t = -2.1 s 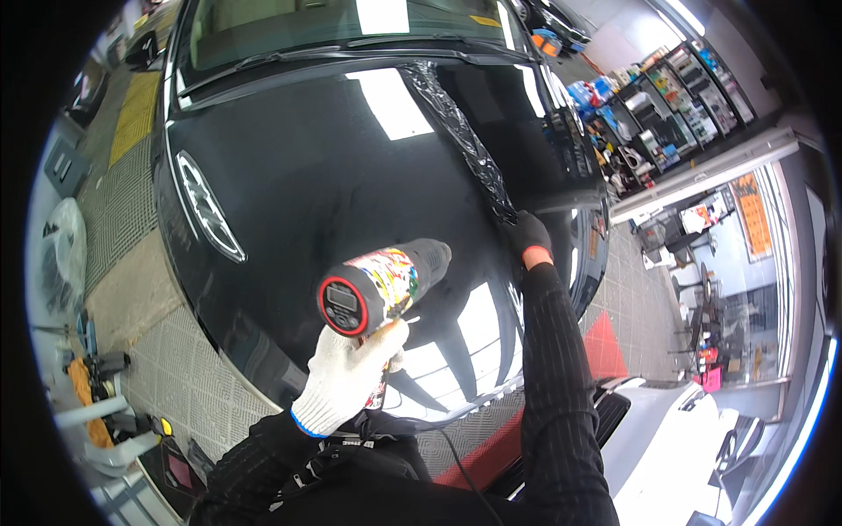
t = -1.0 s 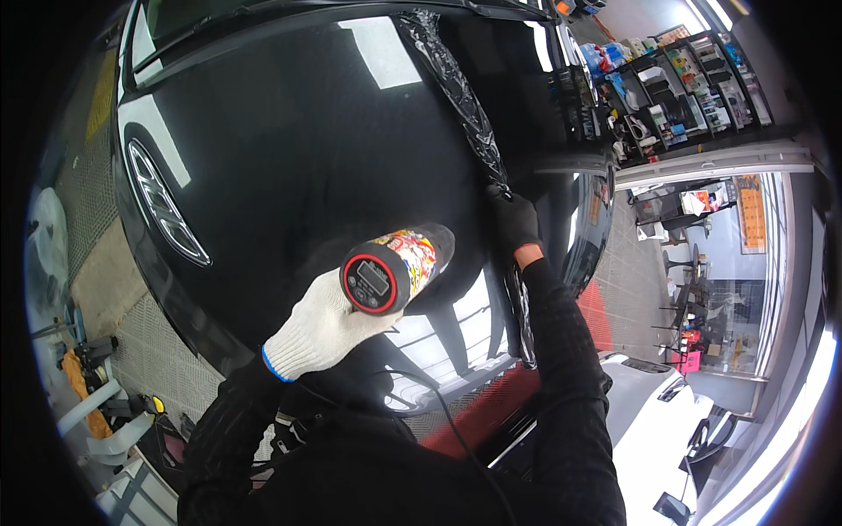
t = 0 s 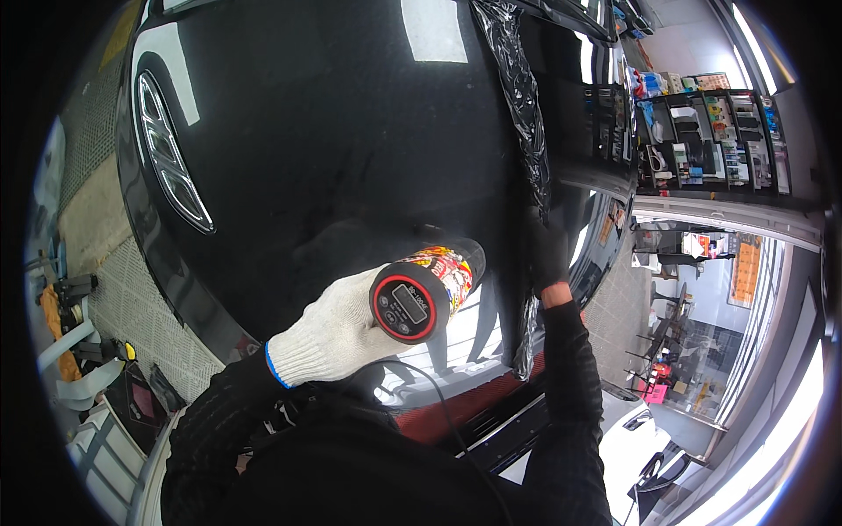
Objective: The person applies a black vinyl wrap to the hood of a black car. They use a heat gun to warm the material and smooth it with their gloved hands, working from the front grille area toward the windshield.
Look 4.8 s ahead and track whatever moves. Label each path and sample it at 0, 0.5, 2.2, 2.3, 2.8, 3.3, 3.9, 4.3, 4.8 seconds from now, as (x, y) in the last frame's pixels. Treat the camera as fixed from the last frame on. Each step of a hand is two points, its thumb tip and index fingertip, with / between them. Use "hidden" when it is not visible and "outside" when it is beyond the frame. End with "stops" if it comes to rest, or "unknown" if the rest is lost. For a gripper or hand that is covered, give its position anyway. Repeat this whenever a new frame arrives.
heat gun with colorful stickers: (430, 284) hidden (391, 224) (396, 223) (409, 219) (421, 216) stops
crumpled black vinyl wrap: (539, 191) (541, 196) (530, 126) (534, 126) (544, 156) (544, 154) (544, 151) (544, 152) (541, 145)
right hand: (529, 207)/(526, 226) (532, 207)/(525, 228) (507, 123)/(536, 135) (510, 126)/(537, 137) (526, 141)/(538, 143) (515, 129)/(535, 144) (514, 131)/(528, 143) (520, 142)/(525, 143) (516, 128)/(525, 153)

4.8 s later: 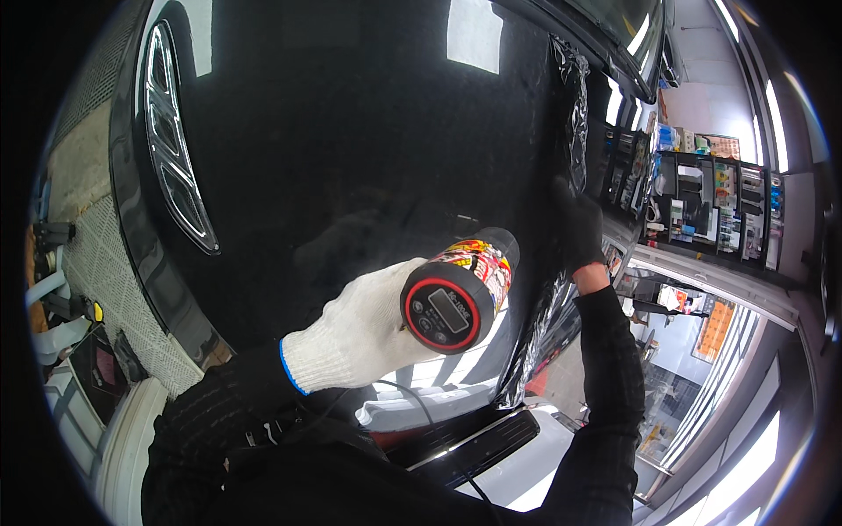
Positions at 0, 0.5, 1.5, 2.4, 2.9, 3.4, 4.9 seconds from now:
heat gun with colorful stickers: (464, 280) (455, 282) (431, 238) (446, 160) (425, 159) (403, 176) (414, 196)
crumpled black vinyl wrap: (571, 204) (571, 202) (565, 119) (559, 223) (562, 223) (562, 221) (561, 209)
left hand: (454, 345)/(438, 293) (442, 352)/(428, 292) (431, 313)/(403, 279) (442, 222)/(423, 207) (427, 227)/(399, 184) (409, 261)/(379, 203) (424, 293)/(385, 207)
right hand: (552, 183)/(552, 207) (557, 182)/(554, 209) (551, 124)/(574, 142) (554, 114)/(548, 141) (559, 117)/(549, 142) (561, 118)/(549, 143) (548, 90)/(560, 108)

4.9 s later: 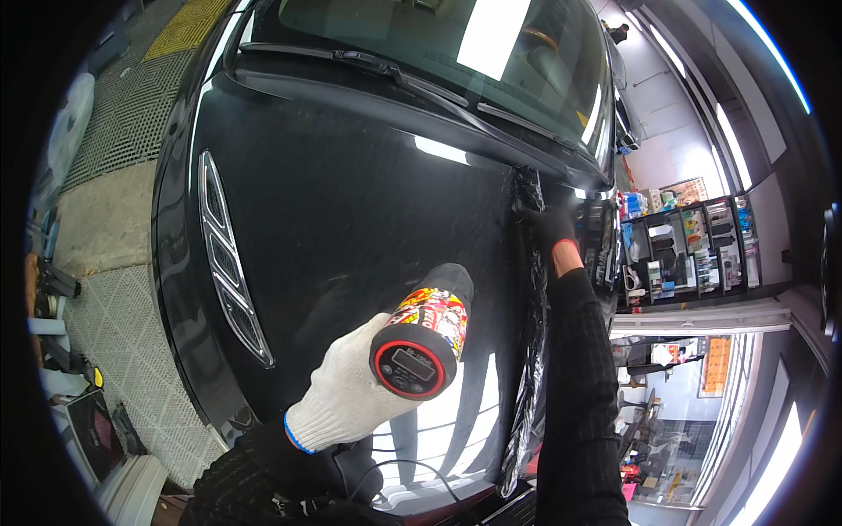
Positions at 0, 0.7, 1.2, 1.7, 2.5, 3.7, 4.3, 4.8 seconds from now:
heat gun with colorful stickers: (426, 327) (397, 348) (427, 369) (428, 366) (419, 360) (403, 347) (398, 350) (395, 348)
left hand: (439, 393)/(405, 335) (404, 428)/(373, 346) (421, 449)/(383, 357) (429, 440)/(392, 368) (421, 433)/(392, 361) (410, 421)/(377, 346) (399, 423)/(371, 339) (399, 416)/(378, 342)
right hand: (518, 209)/(529, 221) (511, 232)/(520, 231) (516, 230)/(525, 230) (517, 234)/(521, 232) (521, 261)/(536, 251) (525, 214)/(526, 211) (517, 196)/(525, 197) (520, 195)/(522, 199)

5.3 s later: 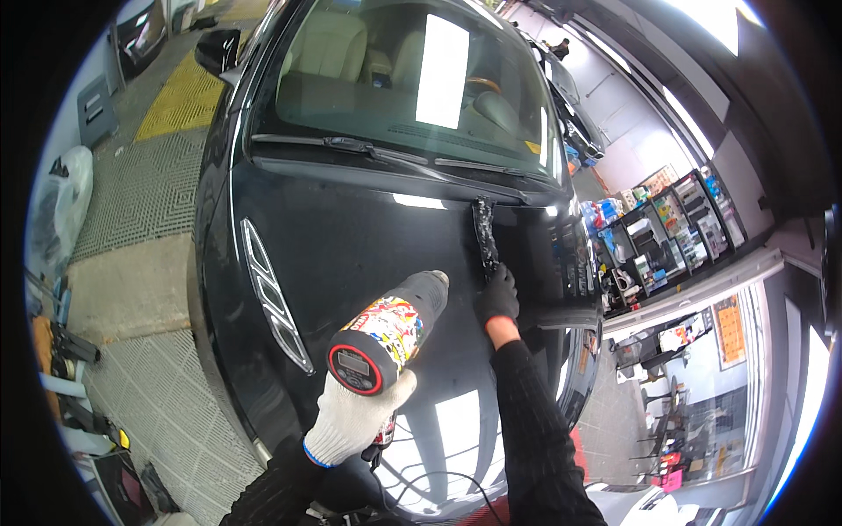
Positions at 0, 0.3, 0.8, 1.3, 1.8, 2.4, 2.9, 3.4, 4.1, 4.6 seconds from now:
heat gun with colorful stickers: (387, 331) (374, 336) (415, 379) (441, 387) (448, 320) (437, 369) (751, 428) hidden (758, 447) (555, 369)
crumpled black vinyl wrap: (488, 256) (504, 339) stops
left hand: (403, 379)/(383, 364) (404, 387)/(385, 376) (364, 416)/(377, 390) (367, 159)/(386, 145) (442, 188)/(461, 181) (459, 230)/(488, 217) (453, 226)/(481, 216) (470, 229)/(498, 214) (431, 248)/(467, 237) (450, 223)/(478, 211)
right hand: (479, 286)/(504, 264) (402, 411)/(418, 354) (356, 424)/(379, 404) (390, 406)/(401, 405) (390, 331)/(405, 342) (393, 392)/(457, 386) (756, 456)/(772, 441) unknown

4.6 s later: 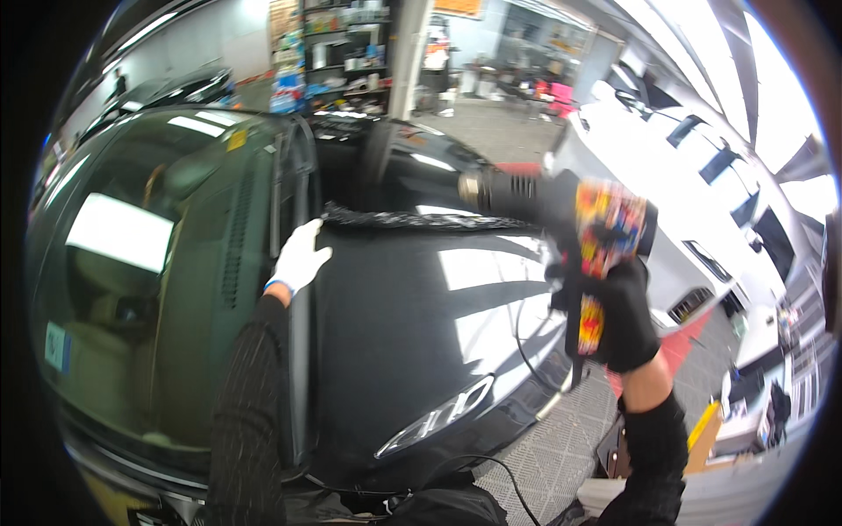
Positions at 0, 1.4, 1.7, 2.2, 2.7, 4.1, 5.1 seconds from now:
heat gun with colorful stickers: (599, 224) (368, 224) (344, 206) (295, 190) (279, 207) (316, 201) (311, 200)
crumpled black vinyl wrap: (441, 221) (461, 223) (446, 221) (423, 218) hidden (428, 222) (428, 222)
left hand: (328, 251)/(317, 221) (334, 225)/(335, 218) (332, 223)/(337, 217) (319, 200)/(324, 196) unknown
right hand: (565, 279)/(565, 255) (367, 265)/(372, 252) (360, 240)/(361, 228) (320, 195)/(317, 189) (307, 203)/(308, 199) (341, 208)/(336, 204) (339, 217)/(338, 203)

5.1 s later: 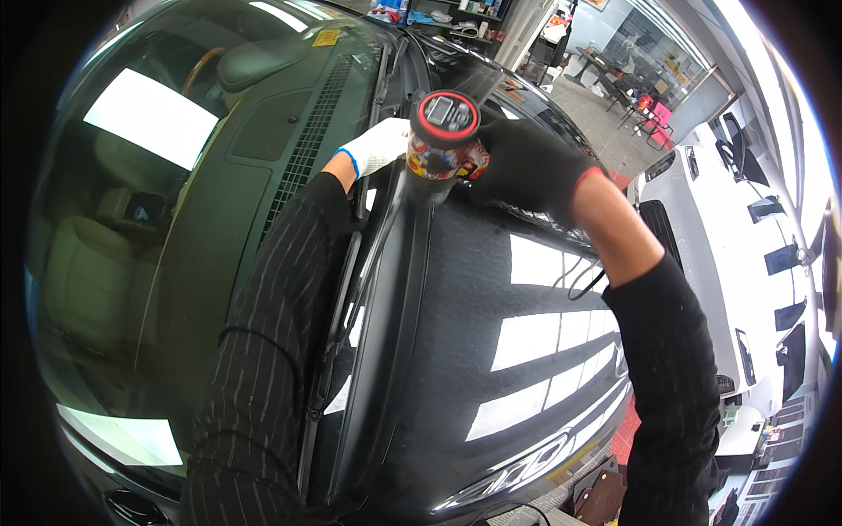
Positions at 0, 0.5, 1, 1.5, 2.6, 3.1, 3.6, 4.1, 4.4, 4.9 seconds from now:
heat gun with colorful stickers: (441, 150) (591, 273) (572, 284) (583, 310) (561, 321) (561, 325) (554, 327) (544, 326) (544, 329) (545, 335)
left hand: (419, 143)/(432, 138) (437, 196)/(435, 172) (443, 184)/(434, 171) (441, 182)/(427, 176) (439, 183)/(440, 171) (441, 184)/(436, 178) (441, 192)/(440, 187) (449, 190)/(447, 179) (450, 190)/(441, 186) (456, 196)/(448, 190)
right hand: (479, 193)/(477, 168) (566, 329)/(571, 306) (548, 335)/(554, 315) (551, 369)/(560, 342) (533, 369)/(540, 344) (533, 372)/(544, 345) (527, 375)/(540, 346) (513, 373)/(533, 343) (517, 377)/(535, 345) (516, 382)/(535, 352)

